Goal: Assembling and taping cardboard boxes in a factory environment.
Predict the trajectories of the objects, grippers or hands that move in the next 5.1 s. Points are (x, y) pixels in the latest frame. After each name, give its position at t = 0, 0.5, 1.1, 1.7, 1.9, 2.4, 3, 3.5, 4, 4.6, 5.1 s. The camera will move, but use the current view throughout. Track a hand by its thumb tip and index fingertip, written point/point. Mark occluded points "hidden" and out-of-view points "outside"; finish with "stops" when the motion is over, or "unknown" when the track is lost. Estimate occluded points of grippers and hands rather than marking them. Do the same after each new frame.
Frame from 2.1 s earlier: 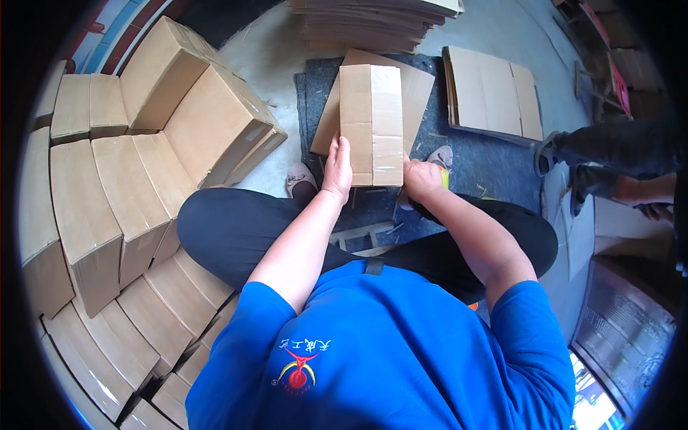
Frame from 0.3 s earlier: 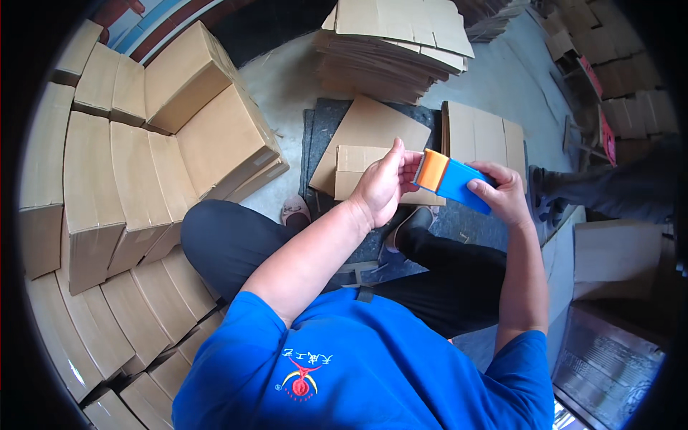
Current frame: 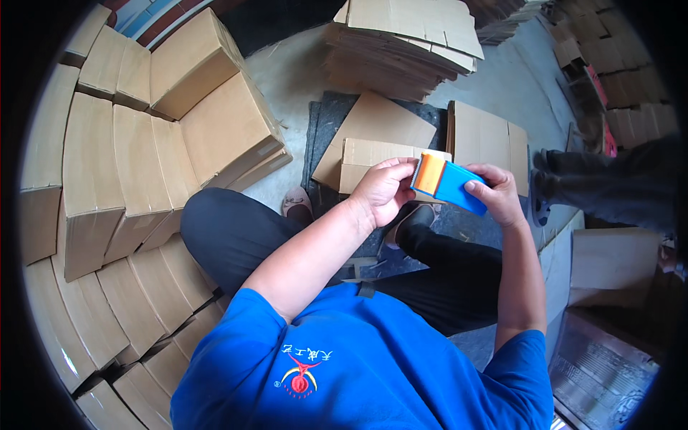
brown cardboard box: (371, 159) (371, 159) (382, 167) (402, 164) (404, 165) (408, 166) (411, 164) (413, 163) (406, 168) (404, 170) (395, 173)
blue and orange tape dispenser: (449, 182) (436, 174) (417, 167) (440, 166) (475, 175) (482, 185) (476, 184) (484, 185) (469, 198) (479, 200) (473, 198)
left hand: (409, 159)/(420, 162) (327, 146)/(323, 149) (336, 162)/(329, 169) (349, 152)/(345, 152) (346, 152)/(343, 153) (339, 155)/(337, 158) (456, 196)/(454, 162) (446, 195)/(447, 166) (432, 184)/(437, 171) (397, 173)/(377, 141) (349, 165)/(341, 159)
right hand: (464, 184)/(462, 172) (441, 169)/(446, 160) (422, 163)/(429, 156) (446, 163)/(450, 156) (480, 170)/(482, 163) (485, 182)/(489, 176) (481, 183)/(486, 176) (489, 184)/(493, 178) (443, 193)/(441, 178) (450, 195)/(444, 164) (436, 209)/(440, 198)

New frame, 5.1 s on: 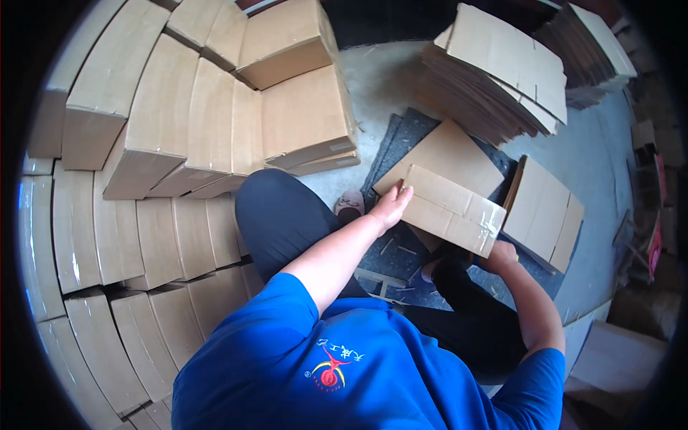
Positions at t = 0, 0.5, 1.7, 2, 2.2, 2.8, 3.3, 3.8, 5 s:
brown cardboard box: (449, 210) (453, 148) (283, 98) (295, 108) (297, 108) (291, 105) (300, 105) stops
blue and orange tape dispenser: (514, 256) (513, 224) (412, 116) (497, 175) (517, 203) (536, 214) (550, 247) (553, 246) (457, 238)
brown cardboard box: (446, 156) (446, 156) (446, 156) (446, 156) (446, 156) (446, 156) (446, 156) (429, 187) (454, 198)
left hand: (409, 187)/(403, 179) (415, 163)/(380, 127) (320, 100)/(313, 85) (321, 64)/(307, 53) (292, 59)/(279, 57) (294, 136)/(280, 108) (419, 166)/(416, 155) (394, 183)/(383, 174) (468, 193)/(457, 189)
right hand: (476, 255)/(484, 246) (517, 207)/(524, 175) (419, 107)/(426, 97) (511, 172)/(512, 164) (536, 200)/(536, 192) (557, 221)/(557, 209) (567, 262)/(572, 247) (572, 264)/(577, 252) (447, 214)/(459, 224)

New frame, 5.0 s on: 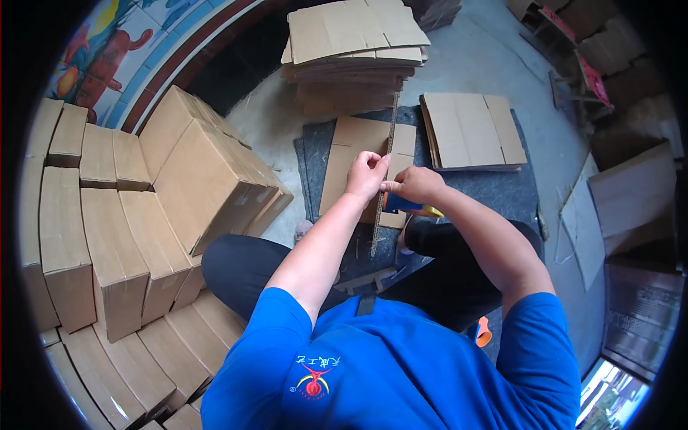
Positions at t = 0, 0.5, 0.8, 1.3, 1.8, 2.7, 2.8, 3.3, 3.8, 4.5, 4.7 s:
blue and orange tape dispenser: (403, 202) (414, 213) (413, 233) (417, 226) (412, 223) (441, 206) (443, 207) (440, 208) (422, 208) (434, 202) (448, 145)
brown cardboard box: (386, 172) (376, 170) (361, 170) (363, 163) (361, 160) (363, 167) stops
left hand: (387, 160)/(378, 163) (353, 150)/(351, 156) (325, 131)/(325, 138) (383, 202)/(380, 192) (380, 186)/(369, 191) (366, 163)/(370, 150) (356, 165)/(357, 143) (373, 207)/(373, 152) (353, 161)/(332, 133) (377, 172)/(359, 147) (377, 173)/(360, 149)
right hand: (379, 188)/(399, 190) (404, 198)/(411, 200) (401, 214)/(410, 214) (400, 204)/(409, 207) (396, 194)/(407, 205) (393, 198)/(405, 210) (394, 198)/(406, 210) (389, 203)/(401, 199) (365, 212)/(382, 181) (394, 213)/(402, 190) (395, 158)/(403, 140)

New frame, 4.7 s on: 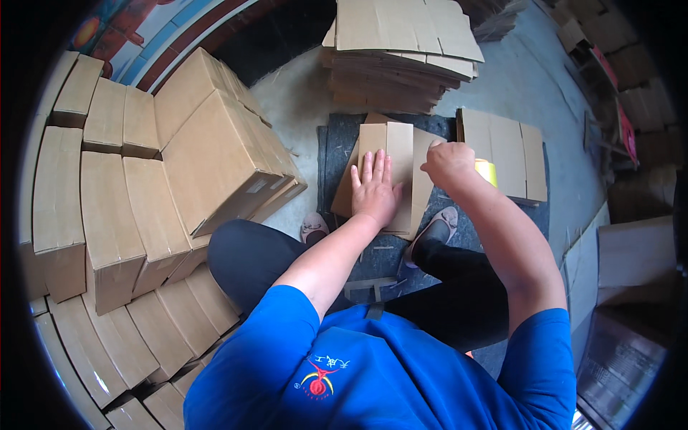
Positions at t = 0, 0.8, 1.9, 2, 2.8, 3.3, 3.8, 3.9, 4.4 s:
blue and orange tape dispenser: (478, 172) (424, 163) (428, 162) (428, 162) (455, 144) (419, 148) (444, 146) stops
left hand: (399, 184)/(387, 154) (399, 239)/(397, 199) (386, 198)/(385, 189) (389, 182)/(389, 177) (394, 97)/(424, 123) (384, 132)/(388, 134) (348, 141)/(348, 143) (356, 145)/(358, 147) (400, 124)/(391, 127)
right hand: (422, 173)/(433, 155) (401, 147)/(408, 131) (401, 150)/(408, 134) (402, 151)/(408, 132) (471, 144)/(470, 133) (434, 141)/(436, 135) (451, 139)/(452, 136) stops

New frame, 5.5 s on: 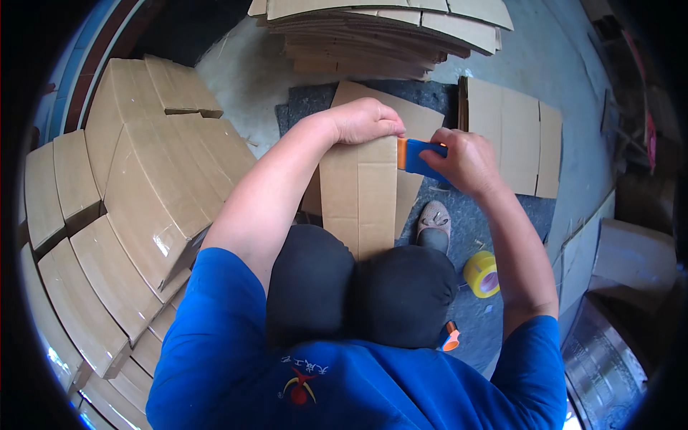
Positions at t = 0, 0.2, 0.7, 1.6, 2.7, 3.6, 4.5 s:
blue and orange tape dispenser: (425, 158) (408, 161) (434, 173) (461, 325) (425, 236) (423, 242) (443, 251)
brown cardboard box: (359, 191) (356, 194) (349, 188) (342, 335) (342, 335) (347, 248) (358, 214)
left hand: (402, 130)/(403, 135) (397, 125)/(397, 128) (305, 120)/(302, 124) (386, 302)/(414, 300) (325, 210)/(324, 209) (393, 253)/(370, 210) (347, 218)/(333, 191)
right hand: (429, 155)/(437, 145) (414, 157)/(422, 154) (406, 164)/(407, 157) (488, 347)/(504, 307) (435, 236)/(441, 222) (433, 241)/(440, 226) (408, 241)/(409, 216)

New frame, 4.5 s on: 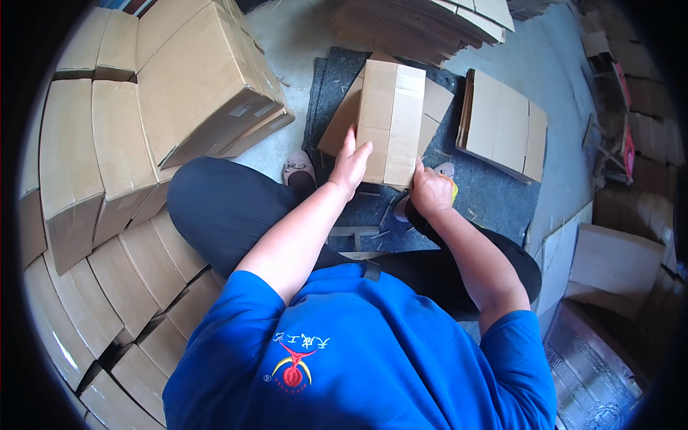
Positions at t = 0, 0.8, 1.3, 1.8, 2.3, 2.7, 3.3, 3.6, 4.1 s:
blue and orange tape dispenser: (447, 191) (385, 208) (489, 178) (492, 146) (454, 160) (429, 133) (397, 126) (396, 126) (435, 132)
brown cardboard box: (389, 123) (380, 119) (391, 120) (374, 126) (374, 126) (374, 126) (374, 126) (374, 126) (390, 128)
left hand: (370, 140)/(356, 123) (384, 72)/(373, 53) (341, 107)/(324, 103) (401, 113)/(410, 119) (408, 126)/(427, 134) (334, 97)/(334, 100) (336, 107)/(335, 110) (321, 115)/(310, 119) (352, 103)/(336, 100)
right hand: (416, 179)/(419, 157) (387, 199)/(392, 198) (451, 158)/(455, 146) (510, 151)/(506, 135) (476, 163)/(469, 148) (438, 128)/(444, 119) (404, 119)/(412, 111) (406, 121)/(414, 113) (439, 126)/(454, 126)

